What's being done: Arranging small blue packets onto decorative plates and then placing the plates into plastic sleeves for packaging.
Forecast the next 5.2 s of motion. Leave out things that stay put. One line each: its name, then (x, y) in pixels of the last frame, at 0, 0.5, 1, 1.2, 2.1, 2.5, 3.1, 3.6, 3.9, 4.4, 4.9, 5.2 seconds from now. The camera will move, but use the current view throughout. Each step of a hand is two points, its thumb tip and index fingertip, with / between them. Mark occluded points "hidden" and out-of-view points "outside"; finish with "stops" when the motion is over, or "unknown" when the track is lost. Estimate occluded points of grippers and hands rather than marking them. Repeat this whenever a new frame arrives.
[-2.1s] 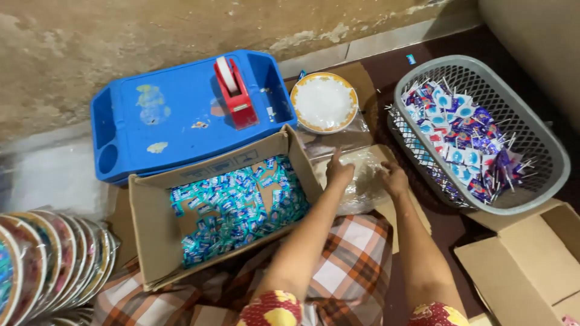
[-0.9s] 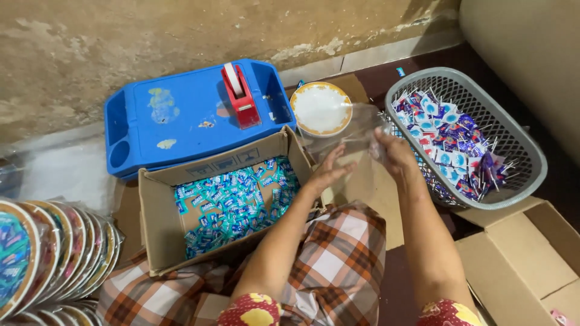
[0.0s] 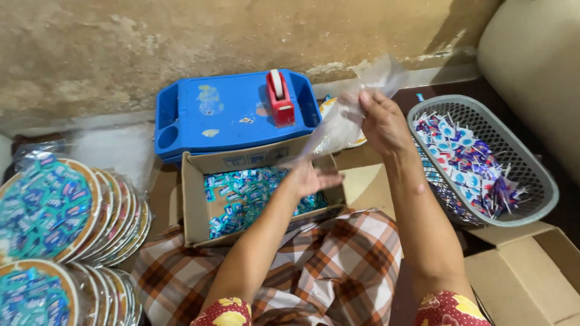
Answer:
clear plastic sleeve: (347, 115) (231, 77) (229, 120) (229, 122) (218, 117) (223, 127) stops
white plate with orange rim: (337, 122) (337, 122) (337, 122) (337, 122) (337, 122) (337, 122) (344, 130) (343, 130) (341, 131) (362, 125) (338, 125) (318, 135)
left hand: (320, 153)/(324, 156) (199, 94)/(176, 57) (202, 139)/(187, 121) (204, 134)/(182, 127) (202, 159)/(189, 149) (204, 167)/(184, 150) (275, 142)/(269, 130) (339, 152)/(326, 145) (333, 149)/(323, 143) (343, 136)/(331, 133) (278, 149)/(268, 139) (234, 190)/(230, 158)
right hand: (359, 93)/(357, 96) (303, 88)/(289, 88) (271, 145)/(280, 134) (275, 141)/(276, 144) (279, 149)/(283, 150) (326, 144)/(325, 142) (354, 154)/(361, 154) (354, 147)/(363, 147) (356, 149)/(369, 148) (374, 142)/(390, 140) (363, 145)/(375, 135) (348, 152)/(357, 141)

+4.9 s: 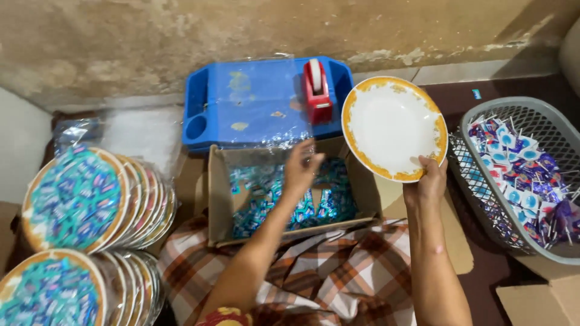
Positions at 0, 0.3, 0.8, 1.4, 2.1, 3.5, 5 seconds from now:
clear plastic sleeve: (258, 118) (258, 118) (268, 112) (271, 113) (266, 114) (259, 98) (266, 83)
white plate with orange rim: (394, 129) (369, 140) (357, 170) (321, 218) (297, 213) (286, 157) (290, 136)
left hand: (324, 154)/(313, 140) (269, 187)/(269, 155) (261, 152)/(257, 151) (264, 156)/(262, 155) (270, 162)/(271, 162) (238, 137)/(226, 136) (240, 86)/(239, 99)
right hand: (423, 158)/(438, 146) (405, 164)/(416, 150) (397, 185)/(403, 169) (360, 209)/(360, 190) (334, 205)/(334, 187) (324, 158)/(338, 135) (316, 150)/(324, 140)

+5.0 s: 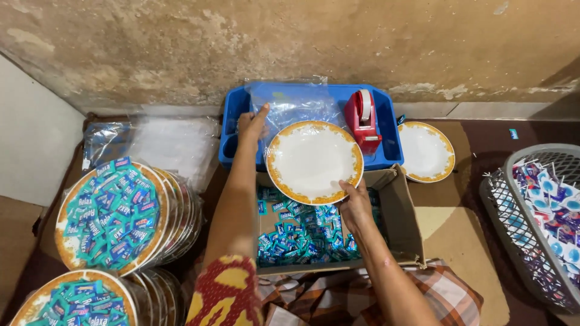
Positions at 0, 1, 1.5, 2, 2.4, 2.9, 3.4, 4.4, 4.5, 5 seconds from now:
clear plastic sleeve: (295, 107) (300, 98) (297, 89) stops
white plate with orange rim: (314, 162) (308, 152) (307, 142) (302, 139) stops
small blue candy packet: hidden hidden hidden hidden hidden hidden (293, 150) (307, 134) stops
small blue candy packet: hidden hidden hidden hidden hidden (323, 212) (331, 165) (320, 146) stops
small blue candy packet: hidden hidden hidden hidden hidden hidden hidden hidden (327, 211) (318, 152)
left hand: (267, 106)/(264, 118) (264, 141)/(255, 131) (265, 144)/(254, 134) (271, 193)/(274, 191) (281, 239)/(282, 223) (282, 225)/(283, 222) (285, 152)/(287, 142) (287, 232)/(284, 227) (284, 224)/(281, 222) (279, 151)/(278, 140)
right hand: (341, 180)/(349, 169) (328, 171)/(339, 164) (333, 163)/(344, 159) (339, 192)/(338, 189) (310, 243)/(311, 223) (314, 218)/(317, 212) (330, 152)/(334, 137) (327, 225)/(318, 213) (327, 219)/(321, 211) (336, 146)/(336, 128)

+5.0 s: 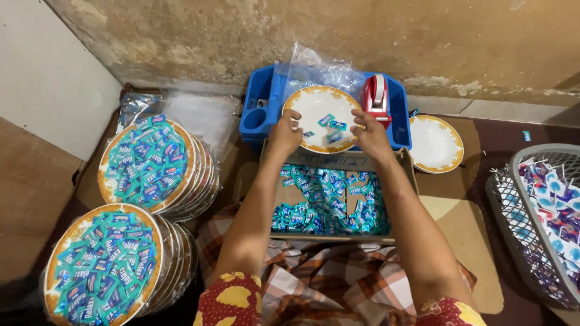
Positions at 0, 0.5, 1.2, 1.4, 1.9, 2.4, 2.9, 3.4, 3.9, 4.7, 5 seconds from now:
small blue candy packet: (334, 137) (325, 127) (325, 127) (325, 127) (325, 127) (325, 127) (325, 127) hidden hidden hidden hidden
small blue candy packet: hidden hidden hidden (285, 194) (313, 131) (313, 131) (313, 131) hidden hidden hidden hidden
small blue candy packet: hidden hidden hidden (347, 199) (322, 141) (322, 141) (322, 141) hidden hidden hidden hidden
small blue candy packet: hidden hidden hidden hidden hidden hidden (336, 206) (342, 141) (326, 131) (326, 131) hidden
small blue candy packet: hidden hidden hidden hidden hidden hidden hidden hidden hidden (294, 196) (309, 126)
small blue candy packet: hidden hidden hidden hidden hidden hidden hidden hidden hidden (344, 198) (343, 133)
left hand: (297, 131)/(298, 121) (287, 188)/(281, 173) (289, 210)/(291, 204) (286, 199)/(288, 195) (287, 139)/(286, 135) (287, 214)/(291, 207) (288, 211)/(292, 208) (300, 127)/(302, 118) (295, 199)/(300, 191) (290, 204)/(295, 195) (306, 133)/(306, 119)
right hand: (353, 130)/(354, 113) (334, 197)/(332, 184) (333, 211)/(331, 205) (342, 199)/(340, 199) (362, 140)/(357, 131) (324, 230)/(320, 205) (331, 213)/(331, 205) (349, 139)/(347, 130) (331, 212)/(324, 198) (344, 185)/(338, 186) (351, 125)/(352, 112)

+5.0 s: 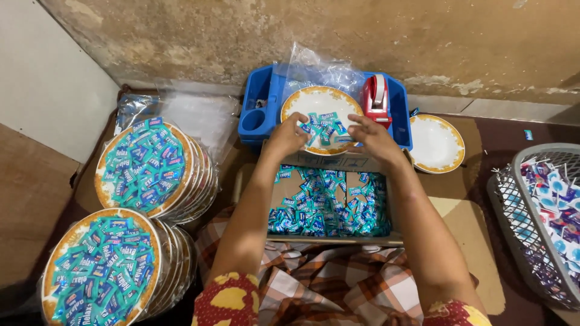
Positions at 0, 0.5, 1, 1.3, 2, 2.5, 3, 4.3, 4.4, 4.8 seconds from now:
small blue candy packet: hidden hidden hidden hidden hidden hidden hidden hidden (296, 207) (288, 197)
small blue candy packet: hidden hidden hidden hidden hidden hidden hidden hidden (335, 209) (351, 175)
left hand: (305, 139)/(305, 125) (290, 213)/(297, 203) (295, 220)/(299, 217) (296, 189)/(298, 181) (291, 205)/(291, 202) (291, 225)/(292, 218) (295, 180)/(297, 173) (302, 218)/(296, 214) (297, 213)/(294, 210) (288, 204)/(289, 196)
right hand: (351, 132)/(351, 118) (333, 224)/(325, 211) (333, 219)/(327, 207) (344, 184)/(338, 180) (337, 211)/(331, 206) (338, 214)/(333, 213) (348, 175)/(341, 173) (333, 216)/(334, 207) (334, 214)/(335, 205) (350, 183)/(350, 186)

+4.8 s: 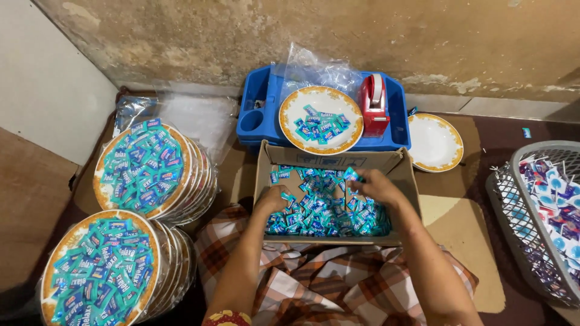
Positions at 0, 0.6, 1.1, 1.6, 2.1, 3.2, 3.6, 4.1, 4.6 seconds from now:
small blue candy packet: (287, 197) (307, 127) hidden hidden hidden hidden hidden hidden hidden
small blue candy packet: (351, 175) (344, 130) hidden hidden hidden hidden hidden hidden hidden
small blue candy packet: hidden hidden hidden hidden hidden (335, 210) (347, 154) hidden hidden
left hand: (287, 204)/(288, 196) (304, 131)/(305, 118) (291, 215)/(292, 199) (289, 214)/(291, 210) (307, 136)/(308, 123) (294, 211)/(294, 212) (299, 154)/(301, 153) (287, 187)/(287, 182) (293, 227)/(292, 218)
right hand: (350, 183)/(350, 186) (347, 139)/(345, 126) (333, 224)/(330, 210) (337, 217)/(335, 212) (345, 127)/(346, 120) (331, 216)/(330, 207) (349, 147)/(347, 137) (334, 195)/(333, 193) (327, 222)/(326, 216)

